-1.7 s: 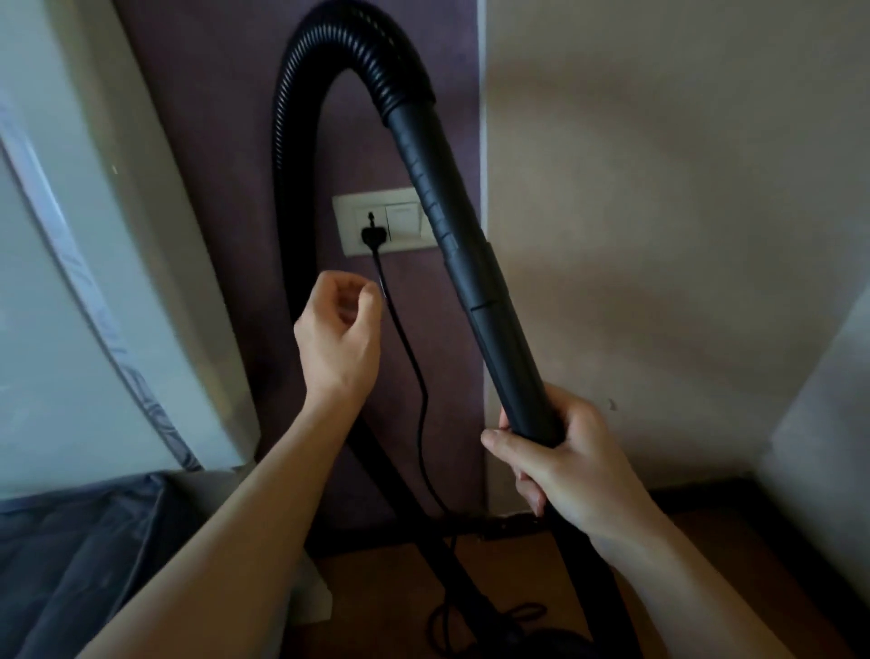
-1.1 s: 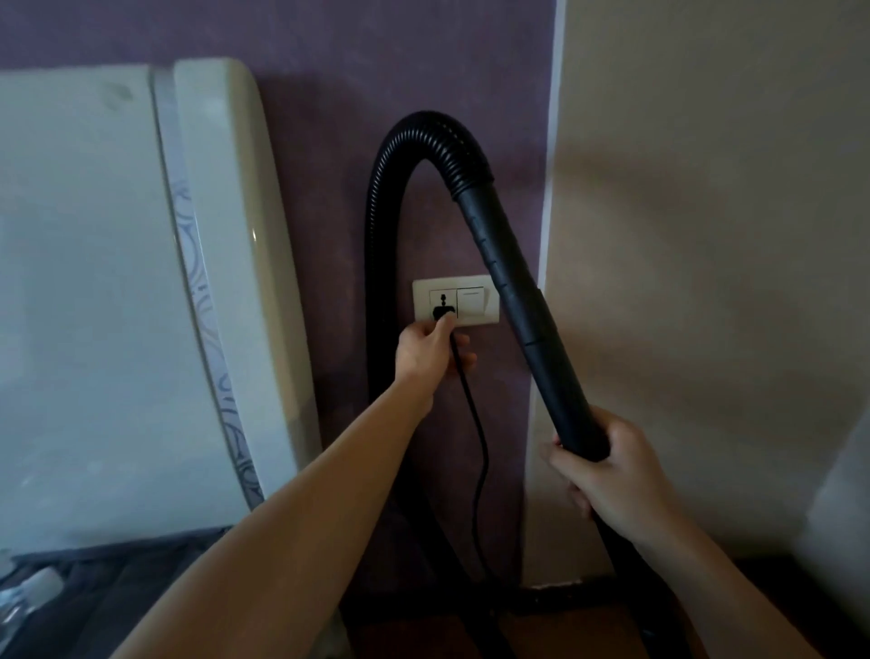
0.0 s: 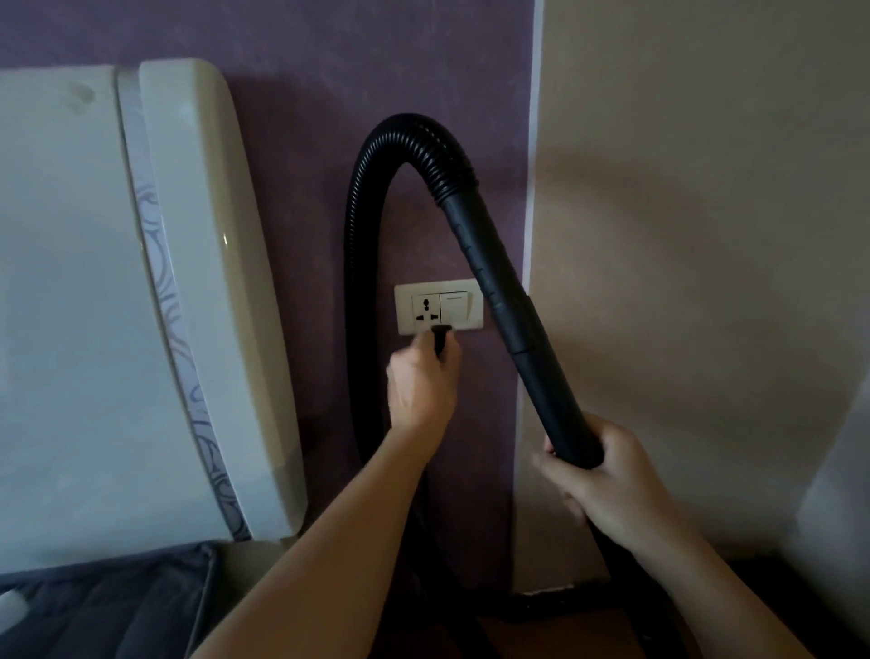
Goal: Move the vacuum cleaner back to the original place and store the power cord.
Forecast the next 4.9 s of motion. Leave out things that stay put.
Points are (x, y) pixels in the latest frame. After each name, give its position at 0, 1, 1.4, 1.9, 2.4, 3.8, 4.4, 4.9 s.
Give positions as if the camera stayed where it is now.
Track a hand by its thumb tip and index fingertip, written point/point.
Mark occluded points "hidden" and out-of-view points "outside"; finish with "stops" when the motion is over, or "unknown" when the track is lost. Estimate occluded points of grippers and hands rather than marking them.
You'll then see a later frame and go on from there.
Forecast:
black vacuum wand with hose and floor nozzle: (571, 435) (795, 584) (793, 620) (809, 637) outside hidden hidden hidden
black power cord with plug: (440, 337) outside outside outside outside hidden hidden hidden
left hand: (446, 336)/(439, 363) outside outside outside outside unknown
right hand: (535, 453)/(553, 456) (720, 570)/(747, 575) (723, 612)/(749, 620) (742, 624)/(767, 634) (809, 562)/(838, 571) unknown

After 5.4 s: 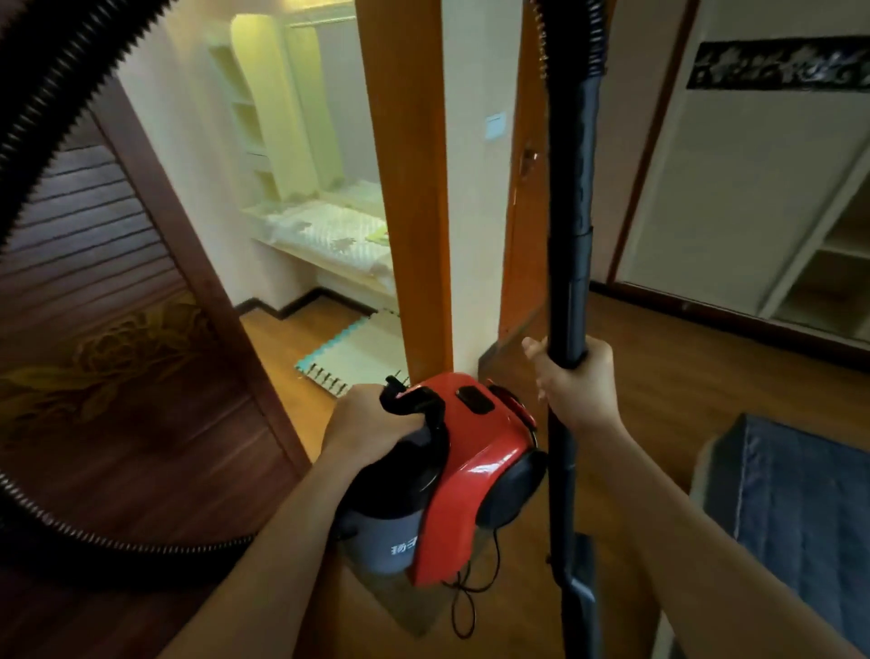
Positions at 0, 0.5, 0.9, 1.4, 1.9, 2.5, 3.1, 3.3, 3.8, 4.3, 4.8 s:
red and black canister vacuum cleaner: (438, 476) (541, 359) (573, 288) (629, 254) (713, 217) (786, 192) outside outside outside outside outside
black vacuum wand with hose and floor nozzle: (567, 347) (661, 294) (670, 243) (720, 225) (802, 193) outside outside outside outside outside outside
black power cord with plug: (394, 393) (517, 303) (557, 253) (615, 223) (701, 191) (782, 172) outside outside outside outside outside
left hand: (421, 421)/(397, 432) (536, 322)/(519, 326) (570, 266)/(557, 269) (628, 235)/(614, 239) (707, 204)/(701, 200) (787, 183)/(775, 181) outside outside outside outside outside
right hand: (528, 342)/(538, 365) (630, 288)/(639, 308) (642, 239)/(651, 255) (697, 228)/(704, 230) (778, 196)/(784, 200) (856, 171)/(858, 179) outside outside outside outside outside

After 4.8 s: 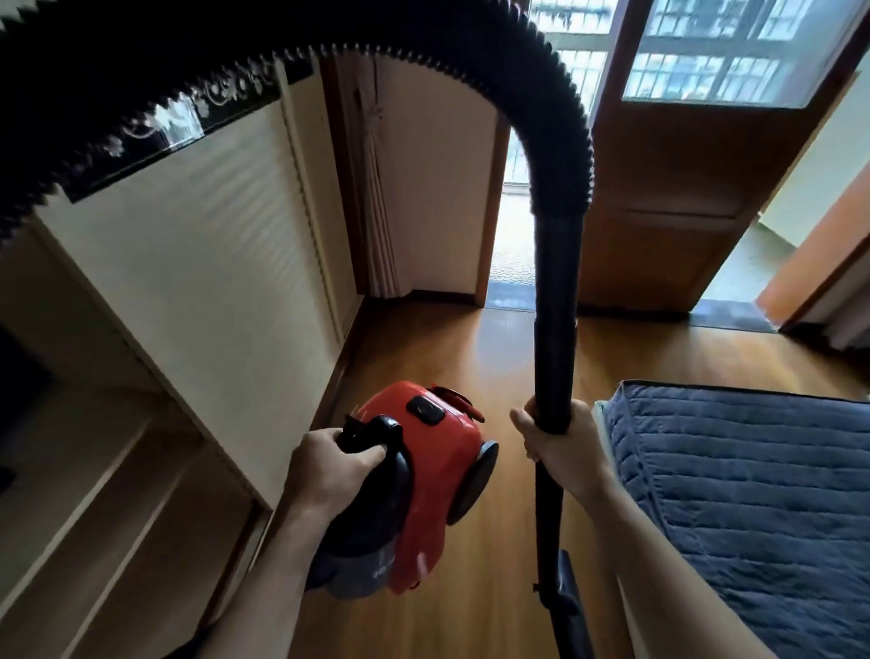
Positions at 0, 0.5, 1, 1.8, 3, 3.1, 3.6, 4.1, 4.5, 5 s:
red and black canister vacuum cleaner: (401, 486) (468, 352) (501, 266) (467, 201) (440, 197) (437, 203) (430, 258) (433, 298) (435, 307) (435, 308)
black vacuum wand with hose and floor nozzle: (552, 412) (573, 295) (577, 218) (530, 163) (488, 162) (485, 166) (469, 207) (462, 236) (460, 244) (457, 248)
black power cord with plug: (352, 431) (462, 270) (504, 187) (459, 146) (433, 158) (429, 166) (427, 229) (433, 272) (435, 283) (436, 284)
left hand: (384, 449)/(371, 461) (462, 318)/(450, 323) (491, 237)/(483, 243) (461, 187)/(457, 186) (434, 184)/(430, 183) (430, 191)/(425, 190) (428, 248)/(425, 245) (432, 288)/(428, 289) (433, 298)/(429, 298) (437, 298)/(433, 297)
right hand: (515, 413)/(528, 439) (547, 297)/(557, 311) (557, 222)/(564, 227) (515, 167)/(521, 170) (476, 165)/(481, 167) (474, 172)/(477, 171) (459, 208)/(463, 211) (453, 236)/(460, 241) (452, 244)/(457, 246) (447, 247)/(452, 247)

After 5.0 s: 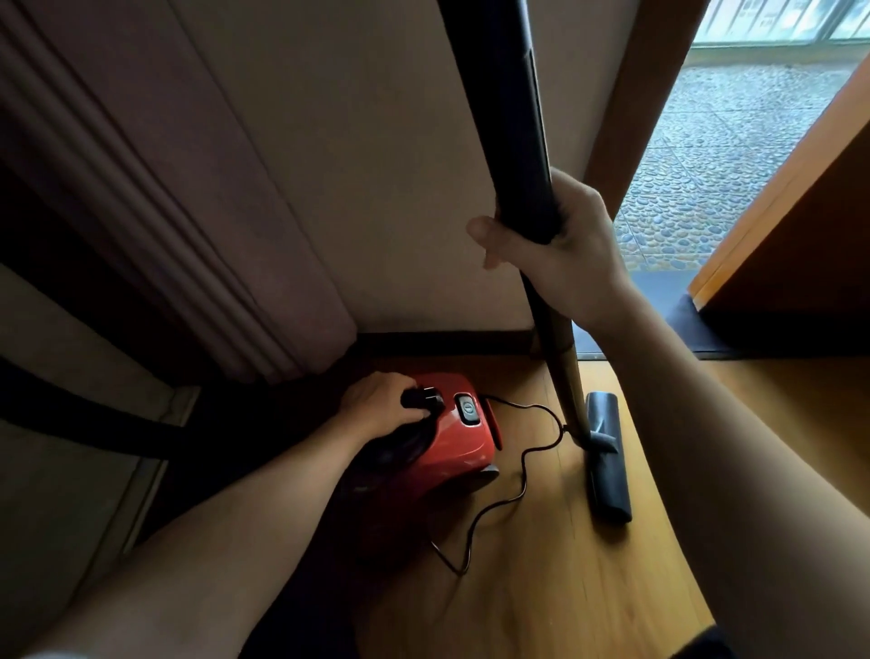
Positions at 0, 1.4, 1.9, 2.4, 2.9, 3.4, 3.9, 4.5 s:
red and black canister vacuum cleaner: (424, 442) (419, 445) (409, 441) (409, 441) (417, 439) (419, 440) (432, 450) (439, 493)
black vacuum wand with hose and floor nozzle: (531, 224) (483, 242) (462, 242) (452, 241) (456, 246) (465, 248) (491, 220) (522, 126)
black power cord with plug: (419, 398) (402, 400) (297, 394) (414, 556) stops
left hand: (429, 412)/(413, 406) (421, 398)/(416, 390) (307, 402)/(311, 388) (368, 410)/(352, 419) (403, 399)/(392, 419) (420, 369)/(387, 394) (444, 392)/(410, 385) (446, 449)/(433, 436)
right hand: (467, 223)/(499, 223) (425, 242)/(467, 245) (411, 247)/(449, 247) (400, 246)/(439, 247) (403, 251)/(443, 253) (414, 256)/(453, 255) (448, 226)/(467, 216) (472, 115)/(504, 106)

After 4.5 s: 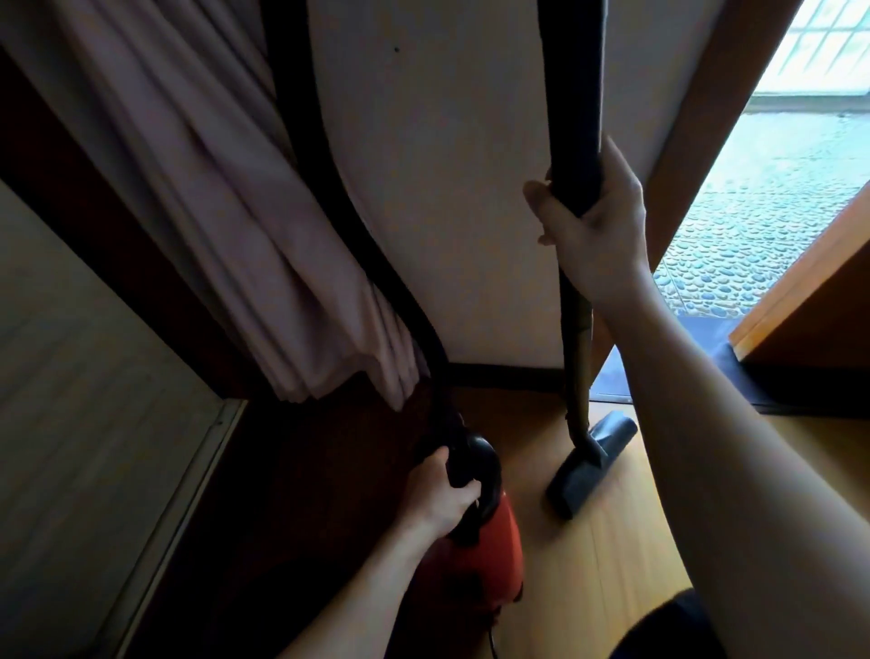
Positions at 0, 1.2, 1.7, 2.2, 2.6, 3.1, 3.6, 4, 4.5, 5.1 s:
red and black canister vacuum cleaner: (469, 527) (463, 533) (460, 546) (462, 547) (468, 546) (481, 571) (479, 588) (481, 570) (483, 568) (473, 571)
black vacuum wand with hose and floor nozzle: (576, 197) (560, 276) (567, 248) (542, 224) (528, 275) (541, 286) (538, 287) (527, 314) (522, 315) (519, 358)
left hand: (481, 484)/(467, 470) (472, 479)/(469, 457) (471, 492)/(471, 471) (470, 489)/(470, 481) (471, 485)/(463, 463) (493, 511)/(472, 481) (485, 526)/(465, 498) (489, 510)/(486, 492) (491, 514)/(476, 483) (403, 484)/(407, 500)
right hand: (533, 187)/(560, 177) (512, 288)/(516, 285) (515, 243)/(540, 271) (493, 203)/(509, 231) (485, 278)/(496, 304) (494, 292)/(513, 307) (497, 292)/(507, 308) (492, 318)/(503, 334) (488, 330)/(497, 345) (490, 467)/(516, 428)

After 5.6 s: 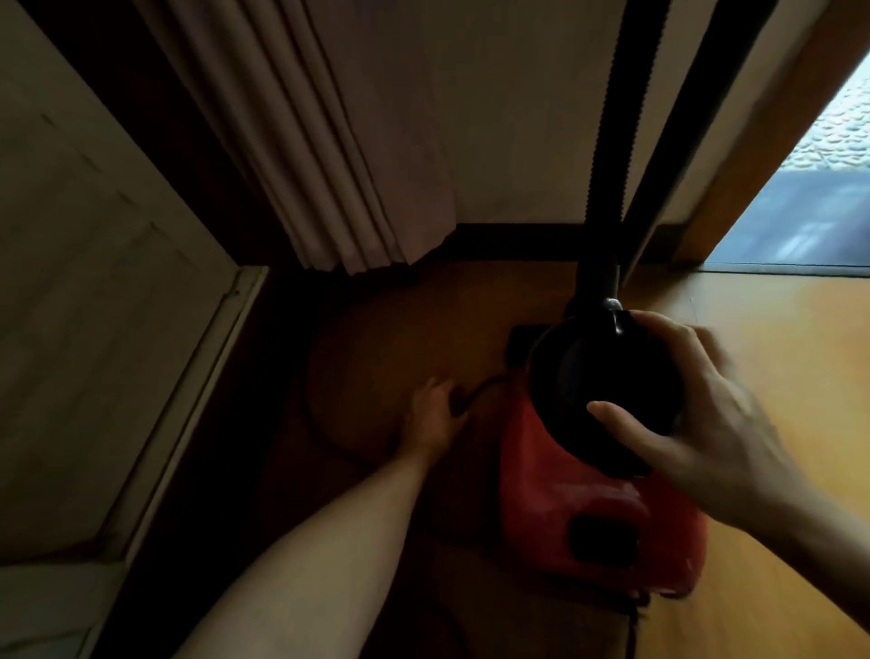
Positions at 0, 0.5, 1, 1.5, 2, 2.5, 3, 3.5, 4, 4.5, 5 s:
black power cord with plug: (462, 404) (409, 381) (350, 513) outside outside outside outside outside outside outside outside
left hand: (470, 412)/(458, 393) (421, 384)/(418, 387) (343, 533)/(347, 522) outside/(357, 636) (481, 546)/(475, 482) (538, 598)/(599, 514) (523, 591)/(576, 493) (533, 623)/(570, 489) (524, 587)/(564, 486) (521, 579)/(566, 490) (518, 590)/(573, 494)
right hand: (606, 411)/(630, 319) (602, 407)/(630, 319) (639, 461)/(684, 351) outside outside outside/(624, 651) (567, 636)/outside (516, 619)/(494, 608) (568, 607)/(556, 622) (666, 605)/(648, 617) (630, 624)/(601, 656)

